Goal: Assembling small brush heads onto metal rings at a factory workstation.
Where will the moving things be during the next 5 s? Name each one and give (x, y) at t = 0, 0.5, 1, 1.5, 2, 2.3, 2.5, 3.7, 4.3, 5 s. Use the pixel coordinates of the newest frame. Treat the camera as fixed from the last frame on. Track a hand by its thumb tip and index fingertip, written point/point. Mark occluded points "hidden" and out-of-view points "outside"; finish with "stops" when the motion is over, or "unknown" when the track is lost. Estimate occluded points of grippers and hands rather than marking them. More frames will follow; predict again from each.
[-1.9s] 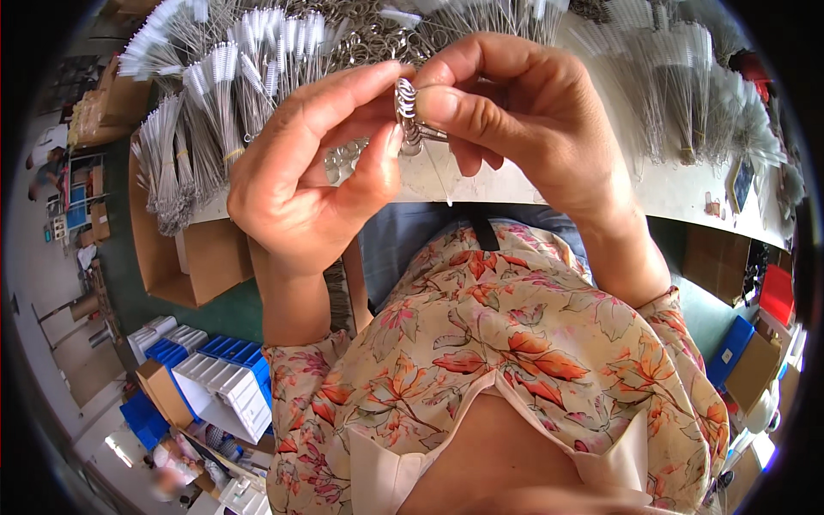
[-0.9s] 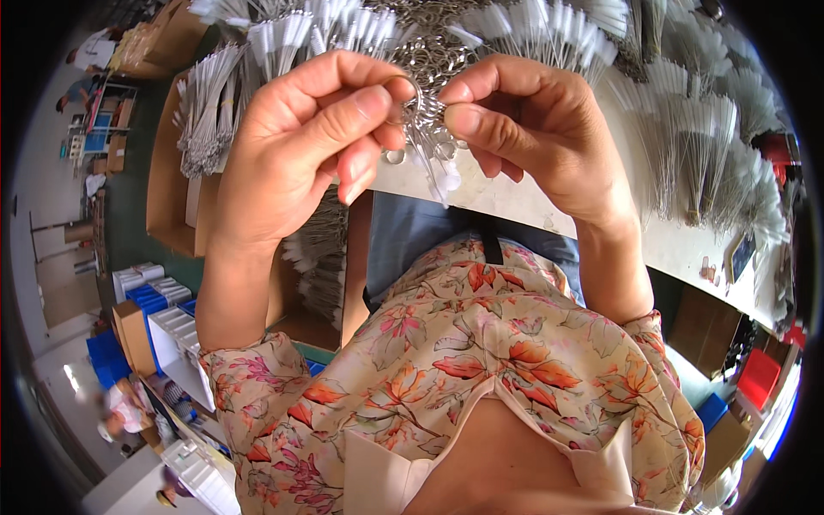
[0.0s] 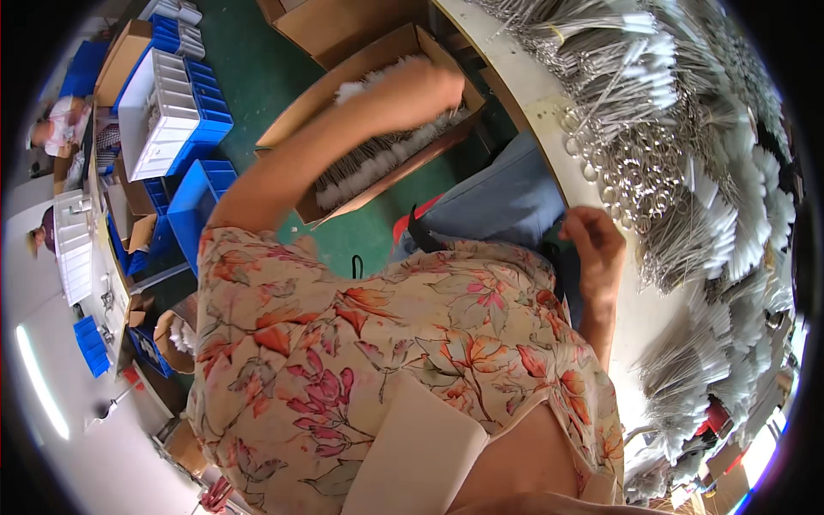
bunch of white-bristled wire brushes: hidden hidden hidden outside (685, 47) (687, 46) (692, 47) (717, 73) (637, 241) (624, 341)
left hand: (440, 98)/(440, 98) (444, 140)/(444, 134) outside/(673, 3) outside (680, 58)/(671, 47) (680, 52)/(673, 43) (682, 49)/(675, 42) (705, 78)/(700, 95) (724, 276)/(730, 271) (621, 294)/(630, 286)
right hand: (570, 222)/(570, 212) (575, 223)/(573, 217) (717, 244)/(714, 233) (750, 170)/(747, 168) unknown

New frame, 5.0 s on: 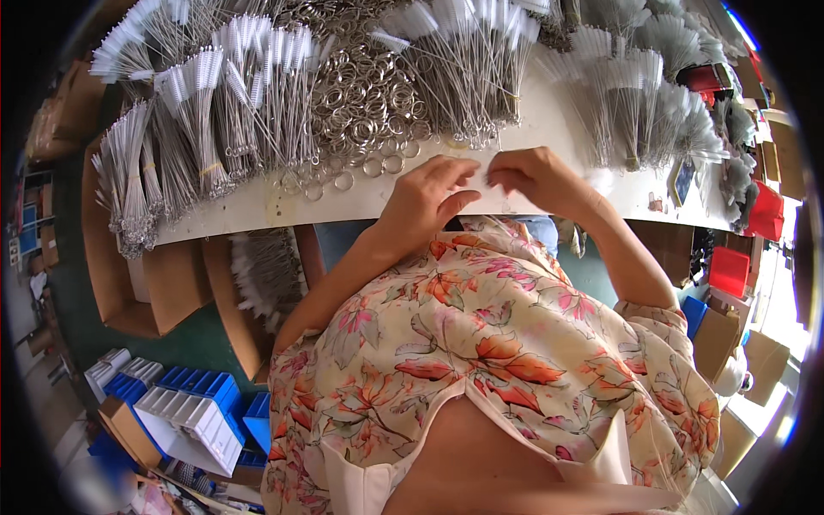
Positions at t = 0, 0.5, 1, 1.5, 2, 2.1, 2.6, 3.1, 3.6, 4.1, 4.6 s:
bunch of white-bristled wire brushes: (547, 178) (575, 169) (499, 97) (536, 91) (394, 98) (387, 104) (495, 167) stops
metal split ring: hidden hidden (382, 60) (381, 96) (364, 92) (364, 92) (402, 182) (400, 197) stops
bunch of thin wire brushes: hidden hidden hidden hidden hidden hidden hidden hidden hidden (560, 83) (694, 103)
left hand: (473, 190)/(472, 174) (390, 76)/(373, 72) (382, 53)/(376, 59) (373, 94)/(378, 73) (356, 109)/(349, 67) (353, 109)/(349, 66) (295, 127)/(295, 117) (259, 105)/(250, 113) (163, 154)/(154, 173) (154, 155)/(155, 164) (135, 132)/(140, 122)
right hand: (497, 178)/(494, 180) (511, 166)/(515, 164) (458, 74)/(449, 77) (412, 129)/(402, 115) (395, 75)/(382, 93) (387, 86)/(374, 98) (423, 182)/(417, 179) (427, 55)/(433, 51) outside (569, 104)/(565, 97) (701, 105)/(692, 99)

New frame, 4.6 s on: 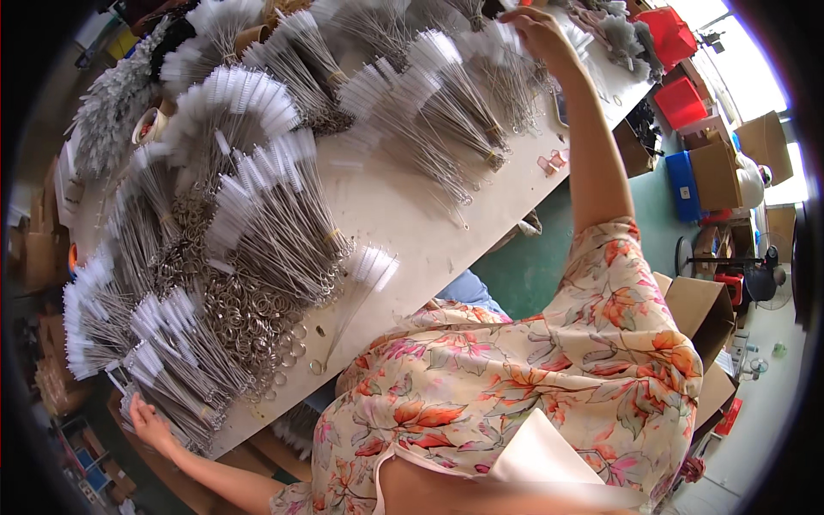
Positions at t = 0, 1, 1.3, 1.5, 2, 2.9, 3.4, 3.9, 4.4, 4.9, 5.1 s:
bunch of white-bristled wire brushes: (355, 303) (355, 303) (355, 303) (355, 303) (355, 303) (294, 380) (286, 389) (251, 391) (249, 397) (235, 399) (230, 403)
metal split ring: (317, 367) hidden hidden hidden hidden (279, 383) (259, 401) (219, 407) (211, 411) (205, 414) (195, 418)
bunch of thin wire brushes: (509, 26) (185, 225) (199, 286) (252, 299) (270, 340) (347, 317) (312, 372) (242, 400) (244, 402) (236, 401) (229, 407)
left hand: (138, 402)/(135, 393) (227, 258)/(213, 253) (179, 335)/(167, 347) (212, 329)/(203, 300) (247, 376)/(226, 352) (281, 378)/(276, 380) (259, 400)/(251, 385) (221, 407)/(192, 387) (215, 412)/(186, 390) (187, 402)/(179, 383) (178, 407)/(179, 383)
right hand: (516, 21)/(504, 23) (195, 194)/(186, 184) (216, 235)/(196, 215) (208, 230)/(189, 251) (242, 306)/(235, 304) (315, 368)/(310, 361) (284, 378)/(288, 376) (221, 388)/(221, 382) (214, 394)/(213, 383) stops

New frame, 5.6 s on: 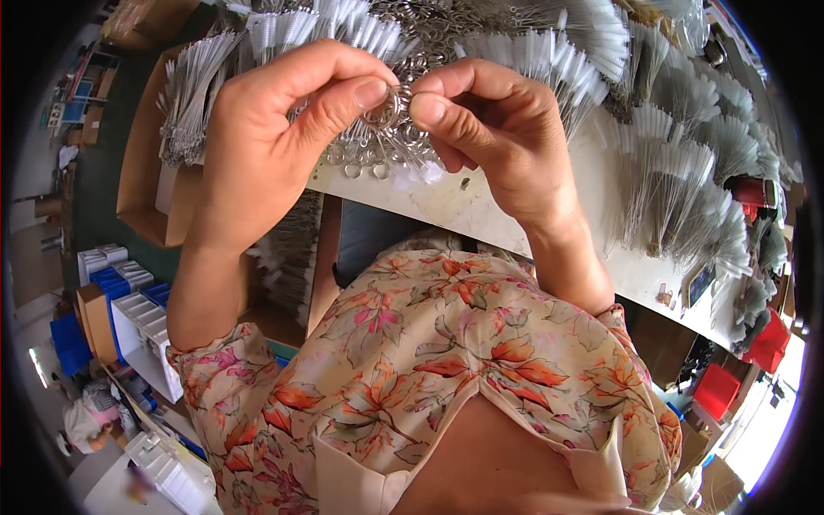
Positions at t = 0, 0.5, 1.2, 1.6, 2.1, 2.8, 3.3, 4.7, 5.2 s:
bunch of white-bristled wire brushes: (402, 148) (219, 222) (316, 230) hidden hidden hidden hidden hidden hidden
metal split ring: (390, 106) (228, 131) hidden hidden hidden hidden hidden hidden hidden
bunch of thin wire brushes: (418, 144) (245, 192) (318, 225) hidden hidden hidden hidden hidden hidden
bunch of white-bristled wire brushes: hidden hidden hidden hidden hidden outside outside outside (497, 55)
left hand: (372, 82)/(388, 63) (205, 126)/(234, 117) (321, 247)/(317, 240) (302, 21)/(324, 14) outside outside outside outside/(408, 6) (566, 53)/(565, 40)
right hand: (421, 107)/(414, 106) (330, 151)/(327, 136) (419, 185)/(414, 178) (506, 84)/(496, 76) outside outside (629, 53)/(635, 56) (728, 78)/(724, 81) (642, 78)/(611, 59)

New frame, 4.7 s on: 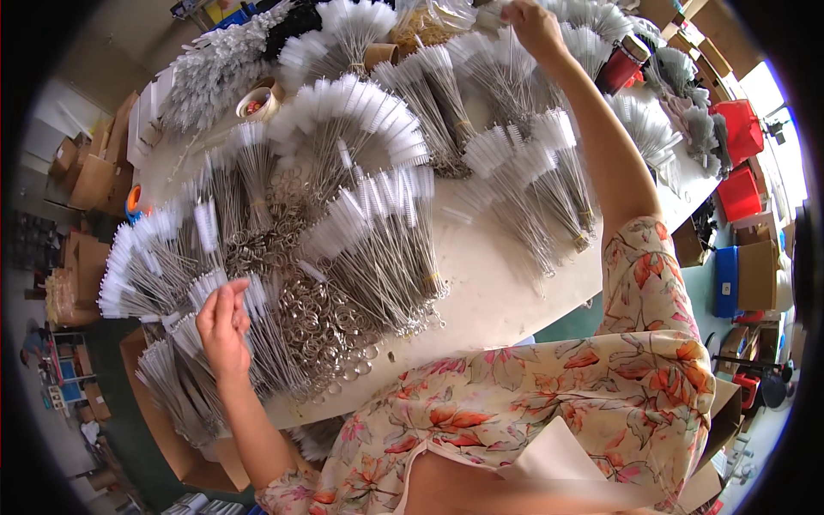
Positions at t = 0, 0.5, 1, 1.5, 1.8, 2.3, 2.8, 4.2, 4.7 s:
bunch of white-bristled wire brushes: (212, 255) (309, 296) (537, 232) (470, 367) (545, 254) (442, 300) (398, 316) (418, 332) (424, 332)
metal split ring: hidden hidden hidden hidden hidden hidden (340, 323) (344, 372) (370, 382)
left hand: (222, 288)/(239, 281) (339, 258)/(326, 257) (407, 342)/(405, 331) (412, 382)/(400, 372) (356, 274)/(346, 271) (354, 275)/(347, 273) (325, 328)/(333, 319) (314, 370)/(307, 351) (232, 341)/(235, 346)
right hand: (505, 8)/(507, 13) (394, 232)/(366, 226) (474, 279)/(484, 278) (414, 370)/(425, 384) (468, 301)/(467, 295) (393, 319)/(390, 317) (361, 335)/(356, 325) (354, 372)/(348, 368) (366, 240)/(368, 234)

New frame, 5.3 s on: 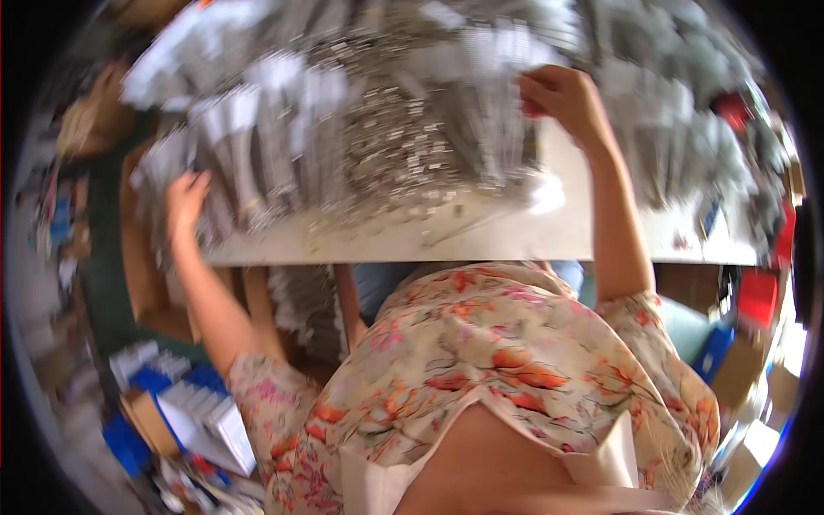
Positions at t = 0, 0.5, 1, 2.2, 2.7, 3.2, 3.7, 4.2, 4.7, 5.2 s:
bunch of thin wire brushes: hidden (136, 134) (238, 188) (229, 153) (230, 159) (243, 150) (348, 127) (560, 73) (541, 162) (517, 170)
left hand: (207, 173)/(206, 181) (149, 149)/(149, 139) (249, 196)/(298, 152) (244, 164)/(283, 133) (244, 171)/(278, 143) (257, 163)/(292, 139) (331, 129)/(367, 126) (557, 107)/(550, 83) (541, 139)/(541, 121) (546, 225)/(528, 87)
right hand: (521, 82)/(521, 86) (499, 85)/(499, 103) (608, 142)/(595, 115) (633, 121)/(641, 123) (653, 128)/(658, 138) (727, 131)/(727, 136) (579, 42)/(570, 20) (598, 60)/(580, 39) (560, 74)/(528, 62) (511, 154)/(509, 158)

